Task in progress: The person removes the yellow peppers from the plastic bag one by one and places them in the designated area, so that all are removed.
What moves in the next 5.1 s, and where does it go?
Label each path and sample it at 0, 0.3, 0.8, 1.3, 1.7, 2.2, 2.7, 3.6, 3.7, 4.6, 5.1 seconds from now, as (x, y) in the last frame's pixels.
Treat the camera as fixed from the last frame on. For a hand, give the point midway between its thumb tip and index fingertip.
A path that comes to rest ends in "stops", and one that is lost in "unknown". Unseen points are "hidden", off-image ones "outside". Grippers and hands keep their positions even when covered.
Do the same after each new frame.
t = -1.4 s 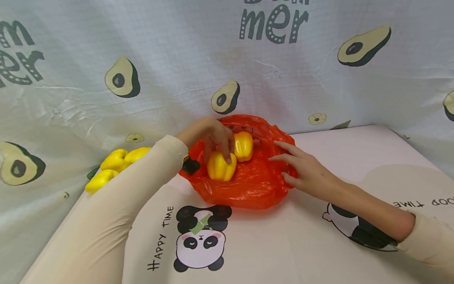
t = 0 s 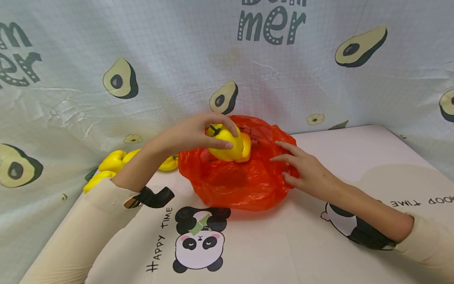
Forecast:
yellow bell pepper: (226, 142) (218, 142) (203, 153) (185, 167) (174, 174) (159, 176) (144, 176) (138, 174) (137, 173) (129, 175) (131, 176)
left hand: (231, 143) (222, 146) (209, 162) (193, 164) (179, 168) (163, 169) (153, 175) (139, 172) (138, 172) (128, 171) (128, 172)

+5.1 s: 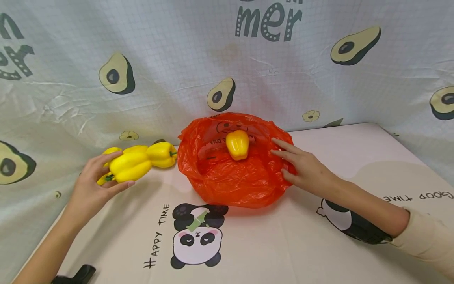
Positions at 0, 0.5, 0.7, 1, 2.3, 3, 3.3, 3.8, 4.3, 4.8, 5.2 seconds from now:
yellow bell pepper: (130, 167) (130, 166) (130, 165) (130, 167) (134, 181) (132, 173) stops
left hand: (124, 168) (124, 168) (123, 168) (123, 171) (126, 177) (138, 173) (155, 165) (191, 148) (241, 142) (244, 132) (240, 133)

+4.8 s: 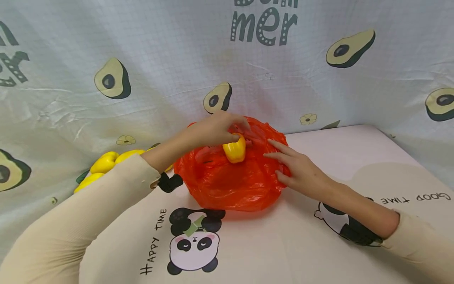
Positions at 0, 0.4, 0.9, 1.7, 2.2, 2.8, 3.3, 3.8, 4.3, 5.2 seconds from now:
yellow bell pepper: (234, 148) (234, 148) (234, 149) (236, 149) (233, 151) (232, 153) (236, 149) (231, 137) (207, 139) (183, 141)
left hand: (241, 136) (237, 136) (237, 140) (238, 144) (235, 147) (235, 151) (240, 151) (237, 147) (211, 149) (183, 150)

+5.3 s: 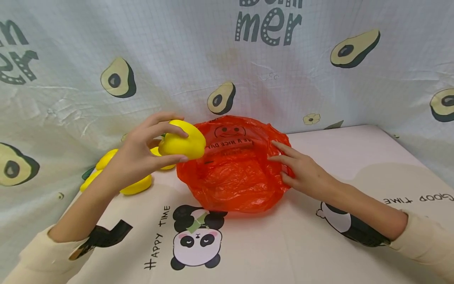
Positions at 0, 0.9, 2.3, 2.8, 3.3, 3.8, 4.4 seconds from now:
yellow bell pepper: (183, 141) (160, 151) (163, 167) stops
left hand: (183, 149) (158, 158) (162, 172) (163, 169) (164, 170) (155, 208) (149, 214)
right hand: (273, 167) (274, 170) (275, 171) (273, 168) (310, 178) (350, 206) (342, 209)

